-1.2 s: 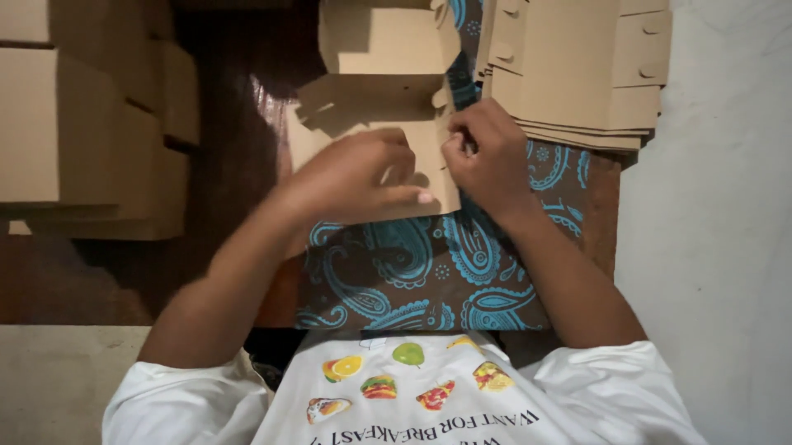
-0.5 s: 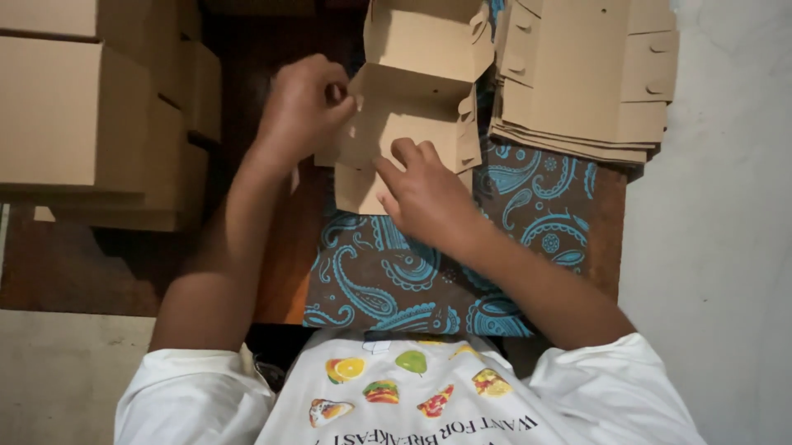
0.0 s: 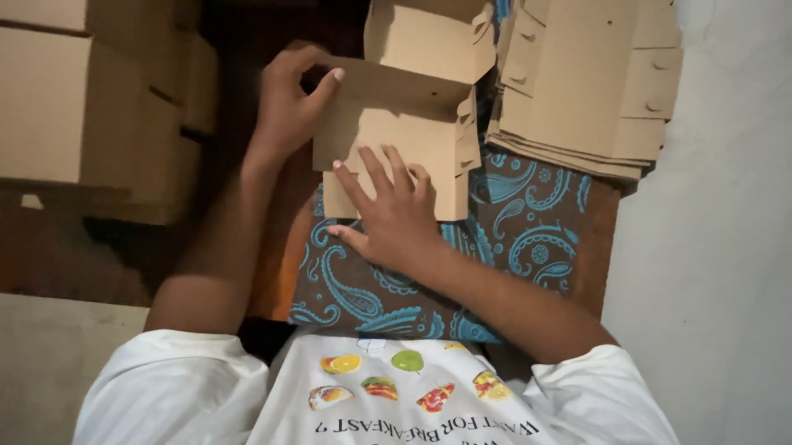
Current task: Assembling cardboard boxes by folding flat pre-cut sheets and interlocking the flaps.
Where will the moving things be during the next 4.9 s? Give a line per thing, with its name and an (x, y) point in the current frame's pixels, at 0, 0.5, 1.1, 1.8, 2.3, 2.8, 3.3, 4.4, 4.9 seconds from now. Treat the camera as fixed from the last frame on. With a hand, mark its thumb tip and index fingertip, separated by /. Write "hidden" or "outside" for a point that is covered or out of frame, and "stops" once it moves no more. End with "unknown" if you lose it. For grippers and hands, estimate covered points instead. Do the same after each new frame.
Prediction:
left hand: (338, 70)/(337, 72) (346, 74)/(343, 70) (356, 76)/(350, 79) (355, 75)/(355, 88) (360, 90)/(359, 84) (344, 110)/(345, 98) (353, 94)/(347, 104) (359, 85)/(354, 106) (356, 84)/(350, 106)
right hand: (326, 230)/(339, 166) (335, 225)/(343, 168) (352, 159)/(364, 89) (362, 155)/(368, 81) (373, 170)/(375, 126) (372, 147)/(367, 98) (371, 152)/(371, 104) (377, 167)/(367, 113) (385, 166)/(369, 114)

